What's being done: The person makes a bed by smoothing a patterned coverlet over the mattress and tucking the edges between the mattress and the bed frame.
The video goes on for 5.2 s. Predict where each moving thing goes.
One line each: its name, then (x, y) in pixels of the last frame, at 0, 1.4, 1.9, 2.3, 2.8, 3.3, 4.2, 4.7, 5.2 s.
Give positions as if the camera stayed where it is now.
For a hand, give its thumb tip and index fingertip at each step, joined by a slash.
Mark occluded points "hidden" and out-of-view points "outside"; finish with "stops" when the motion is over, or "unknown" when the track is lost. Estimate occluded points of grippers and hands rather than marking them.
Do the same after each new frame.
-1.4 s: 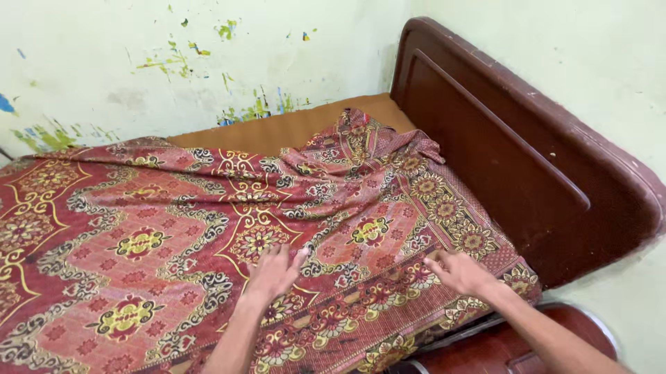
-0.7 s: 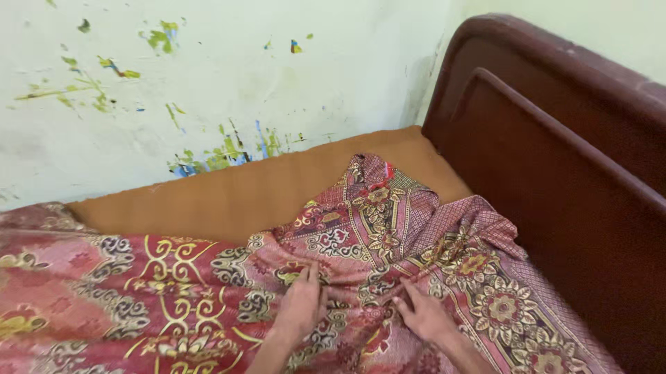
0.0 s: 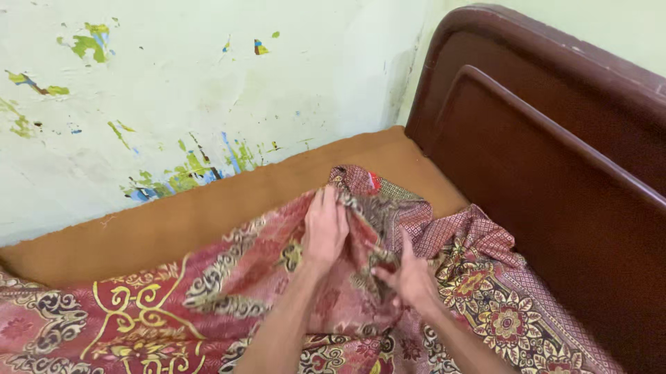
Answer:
red patterned coverlet: (312, 301) (318, 287) (386, 277) (415, 286) (420, 288) (449, 332) outside (283, 360) (278, 256)
left hand: (337, 204)/(334, 196) (402, 295)/(410, 280) (474, 263)/(465, 244) (503, 280)/(500, 252) (521, 292)/(490, 247) outside/(538, 325) outside outside (338, 250)/(322, 226)
right hand: (382, 274)/(411, 232) (502, 354)/(522, 338) (536, 352)/(575, 359) (536, 367)/(575, 357) outside outside outside outside (415, 239)/(419, 233)

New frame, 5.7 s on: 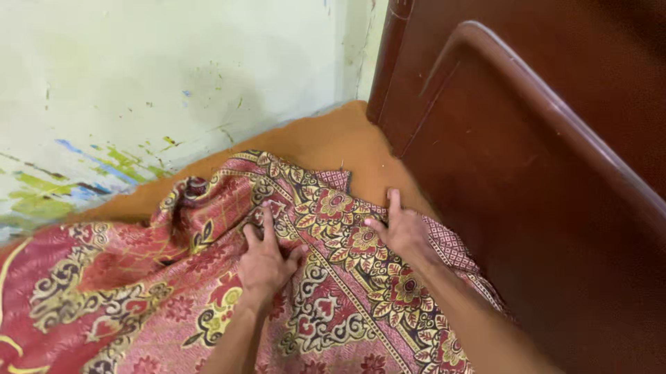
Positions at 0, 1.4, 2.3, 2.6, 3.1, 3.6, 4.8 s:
red patterned coverlet: (281, 291) (270, 240) (284, 220) (280, 216) (265, 222) (240, 275) (197, 251)
left hand: (306, 249)/(259, 201) (341, 105)/(299, 68) (375, 148)/(369, 113) (377, 136)/(367, 119) (388, 136)/(368, 128) (213, 181)/(184, 164) (171, 183)/(158, 170)
right hand: (365, 221)/(393, 195) (437, 205)/(452, 181) (420, 233)/(439, 202) (410, 220)/(442, 206) (423, 209)/(437, 202) (334, 259)/(350, 211) (251, 165)/(212, 124)

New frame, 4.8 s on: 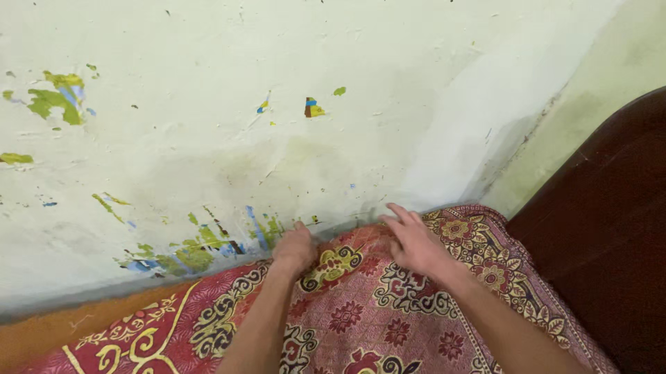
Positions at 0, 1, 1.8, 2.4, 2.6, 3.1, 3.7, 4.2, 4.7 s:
red patterned coverlet: (333, 306) (324, 315) (311, 322) (301, 330) (279, 336) (249, 353) (194, 342) (210, 337) (294, 325)
left hand: (309, 243)/(299, 229) (302, 260)/(299, 256) (313, 261)/(290, 264) (242, 276)/(228, 260) (179, 300)/(173, 298) (182, 280)/(177, 273) (119, 280)/(113, 267) (240, 267)/(234, 256) (332, 272)/(316, 248)
right hand: (393, 243)/(374, 209) (384, 247)/(362, 231) (357, 256)/(371, 246) (360, 251)/(374, 235) (349, 255)/(360, 233) (331, 257)/(342, 240) (240, 270)/(258, 250) (254, 265)/(266, 245) (422, 237)/(429, 206)

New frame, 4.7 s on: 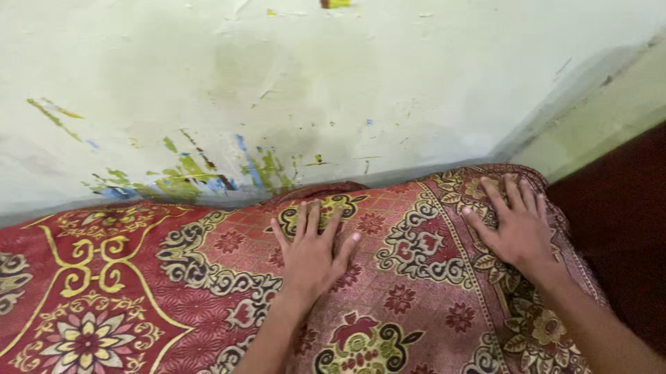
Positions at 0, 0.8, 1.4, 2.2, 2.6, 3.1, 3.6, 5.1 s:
red patterned coverlet: (302, 291) (333, 283) (313, 305) (396, 277) (391, 283) (400, 264) (389, 245) (425, 303)
left hand: (353, 239)/(337, 208) (348, 224)/(317, 200) (354, 234)/(320, 203) (535, 201)/(533, 180) (526, 214)/(504, 192) (519, 198)/(500, 181) (512, 188)/(486, 173) (589, 318)/(572, 278)
right hand: (468, 212)/(482, 176) (472, 202)/(498, 169) (472, 190)/(502, 170) (528, 260)/(564, 232) (484, 252)/(546, 227) (494, 240)/(551, 224) (488, 223)/(545, 215) (567, 371)/(625, 354)

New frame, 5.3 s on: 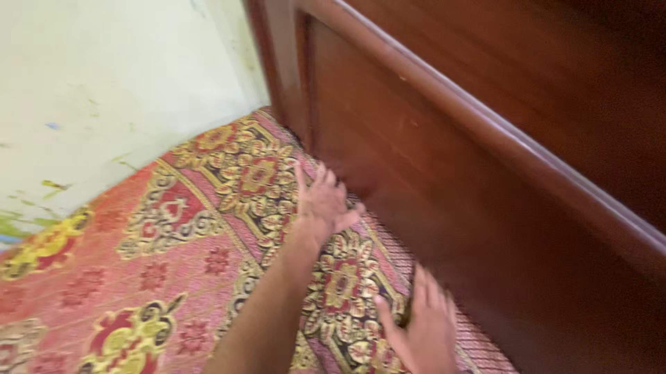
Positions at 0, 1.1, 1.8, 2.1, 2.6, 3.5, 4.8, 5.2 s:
red patterned coverlet: (213, 265) (237, 278) (211, 297) (208, 321) outside outside outside outside
left hand: (359, 206)/(338, 184) (379, 243)/(356, 212) (379, 239)/(361, 196) (389, 265)/(367, 224) (409, 372)/(379, 311) outside outside outside
right hand: (378, 297)/(422, 262) (446, 373)/(486, 340) (437, 361)/(465, 335) (440, 345)/(468, 320) outside outside outside outside

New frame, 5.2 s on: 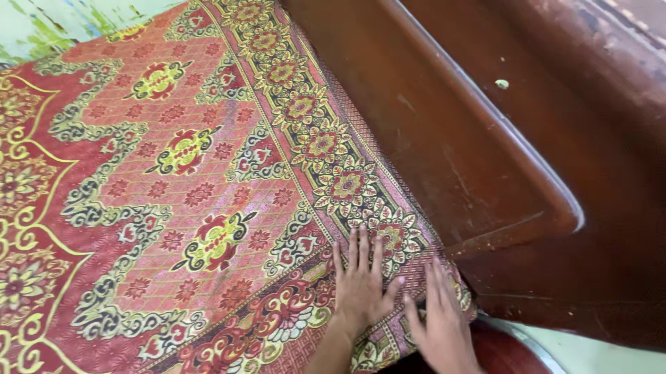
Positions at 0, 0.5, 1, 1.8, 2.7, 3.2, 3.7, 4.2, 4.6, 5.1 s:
red patterned coverlet: (187, 203) (194, 197) (199, 222) (140, 201) stops
left hand: (403, 274)/(376, 230) (426, 289)/(433, 259) (445, 297)/(442, 275) (366, 336)/(364, 303) unknown
right hand: (410, 299)/(433, 266) (426, 287)/(445, 269) (429, 307)/(444, 285) (425, 299)/(445, 275) unknown

